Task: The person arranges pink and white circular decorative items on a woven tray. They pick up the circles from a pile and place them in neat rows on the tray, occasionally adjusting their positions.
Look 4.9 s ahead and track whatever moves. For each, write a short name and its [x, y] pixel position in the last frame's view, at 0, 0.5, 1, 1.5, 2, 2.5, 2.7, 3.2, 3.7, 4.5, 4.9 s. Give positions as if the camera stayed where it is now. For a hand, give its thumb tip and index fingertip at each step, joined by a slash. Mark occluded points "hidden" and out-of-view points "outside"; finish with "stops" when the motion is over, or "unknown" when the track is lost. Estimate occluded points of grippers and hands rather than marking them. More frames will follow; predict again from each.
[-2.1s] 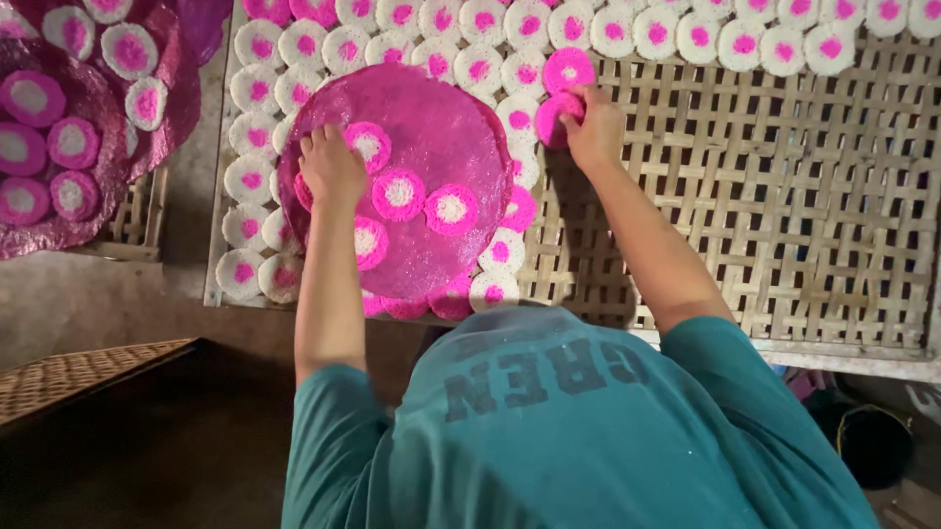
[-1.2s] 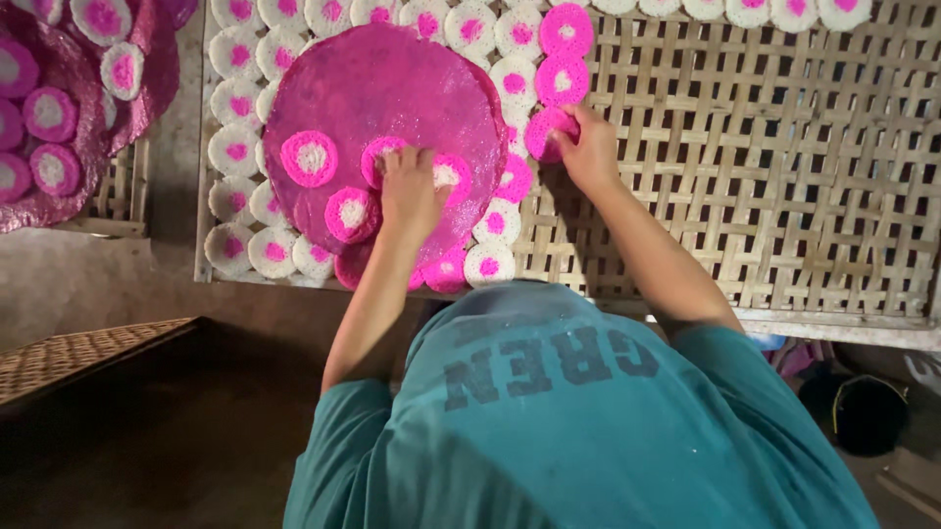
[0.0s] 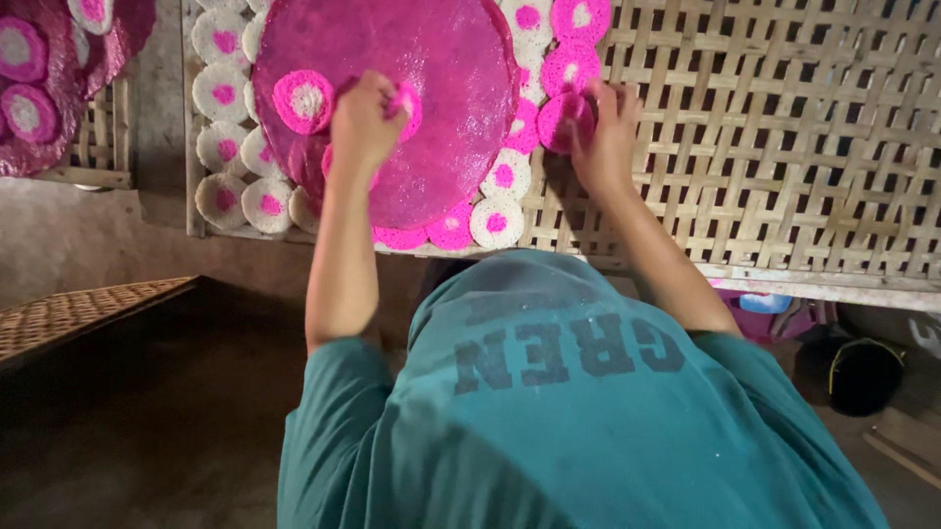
pink disc with white center: [403, 110] [528, 185] [536, 166] [546, 161] stops
pink disc with white center: [337, 163] [346, 160] [392, 158] [534, 210] [541, 206] [542, 215] stops
pink disc with white center: [304, 101] [304, 101] [304, 101] [293, 76] [316, 69] outside outside outside stops
round pink plastic sheet: [385, 97] [385, 97] [385, 97] [385, 97] [385, 97] [385, 97] [391, 61] [346, 22] [41, 18] [166, 17] [166, 17]
pink disc with white center: hidden hidden hidden hidden hidden hidden hidden [426, 33] [426, 33] [594, 3] [612, 9]
left hand: [399, 115]/[397, 102] [355, 156]/[327, 123] [399, 172]/[389, 150] [321, 93]/[269, 64] [312, 83]/[306, 65] [518, 148]/[487, 79] [502, 146]/[477, 87] [381, 61]/[370, 45] [93, 87]/[67, 76] [366, 9]/outside [369, 3]/outside
right hand: [564, 123]/[579, 86] [538, 187]/[536, 173] [533, 170]/[543, 142] [543, 216]/[541, 190] [542, 191]/[554, 158] [624, 1]/outside outside outside [550, 63]/[551, 49] outside [618, 8]/outside

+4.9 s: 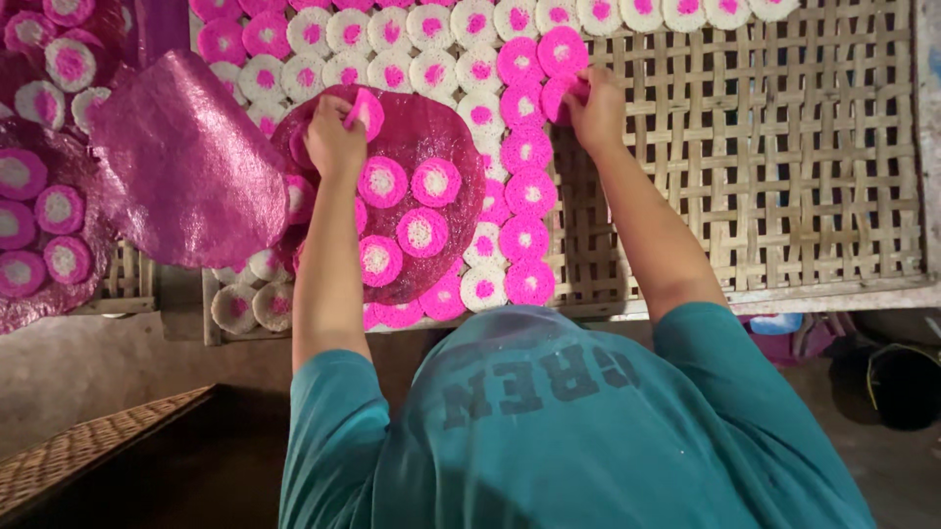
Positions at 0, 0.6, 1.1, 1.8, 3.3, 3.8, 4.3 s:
pink disc with white center: [363, 113] [555, 149] [570, 146] [559, 134] stops
pink disc with white center: [435, 182] [439, 178] [456, 181] [571, 183] [564, 176] stops
pink disc with white center: [422, 232] [422, 232] [422, 232] [423, 231] [555, 220] stops
pink disc with white center: [382, 182] [382, 182] [382, 182] [382, 182] [552, 241] [563, 264] [554, 270]
pink disc with white center: [376, 260] [376, 260] [376, 260] [376, 260] [376, 260] [371, 247] [442, 219]
left hand: [355, 120]/[348, 110] [442, 193]/[437, 141] [458, 193]/[453, 187] [412, 231]/[403, 219] [508, 251]/[497, 219] [364, 247]/[348, 229] [447, 219]/[432, 212]
right hand: [568, 96]/[582, 74] [559, 146]/[561, 127] [570, 145]/[586, 124] [573, 178]/[580, 156] [570, 236]/[558, 219] [571, 268]/[577, 235] [578, 198]/[568, 173]

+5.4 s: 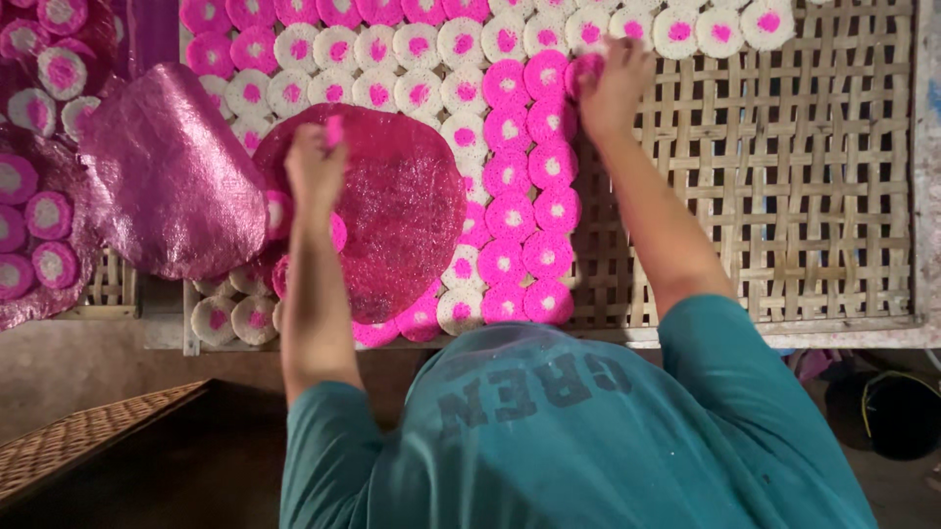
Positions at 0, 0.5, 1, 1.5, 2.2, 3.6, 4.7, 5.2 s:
pink disc with white center: [332, 132] [587, 124] [594, 124] [580, 131] stops
pink disc with white center: [334, 232] [336, 231] [337, 230] [575, 176] [577, 166] stops
pink disc with white center: [285, 275] [285, 275] [285, 275] [285, 275] [409, 261] [596, 193] [591, 196] [580, 185]
pink disc with white center: [273, 215] [273, 215] [273, 215] [273, 215] [273, 215] [310, 179] [578, 235] [567, 230]
left hand: [342, 141]/[333, 141] [350, 194]/[320, 164] [338, 222]/[333, 215] [356, 236]/[329, 213] [410, 270]/[403, 259] [298, 176]/[276, 155] [527, 187]/[518, 182] [522, 183]/[513, 177]
right hand: [585, 71]/[600, 50] [586, 117]/[592, 92] [602, 123]/[623, 86] [586, 171]/[587, 150] [516, 244]/[477, 259] [599, 189]/[615, 173] [588, 238]/[597, 217] [588, 188]/[598, 174]

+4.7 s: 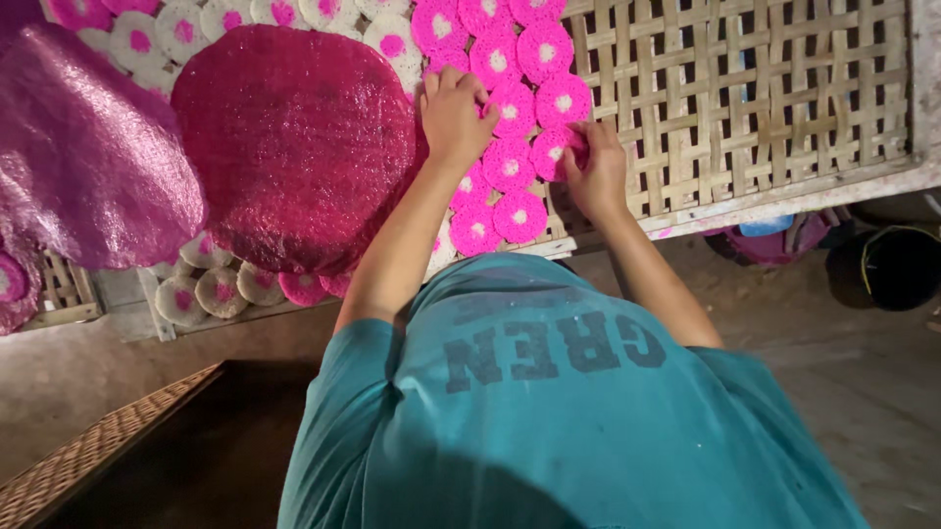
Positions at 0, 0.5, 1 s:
pink disc with white center: [563, 103] [549, 94] [528, 111]
left hand: [491, 107]/[480, 103] [484, 103]/[473, 98] [357, 125]/[342, 109]
right hand: [566, 153]/[573, 126] [559, 96]/[567, 77] [530, 97]/[541, 69]

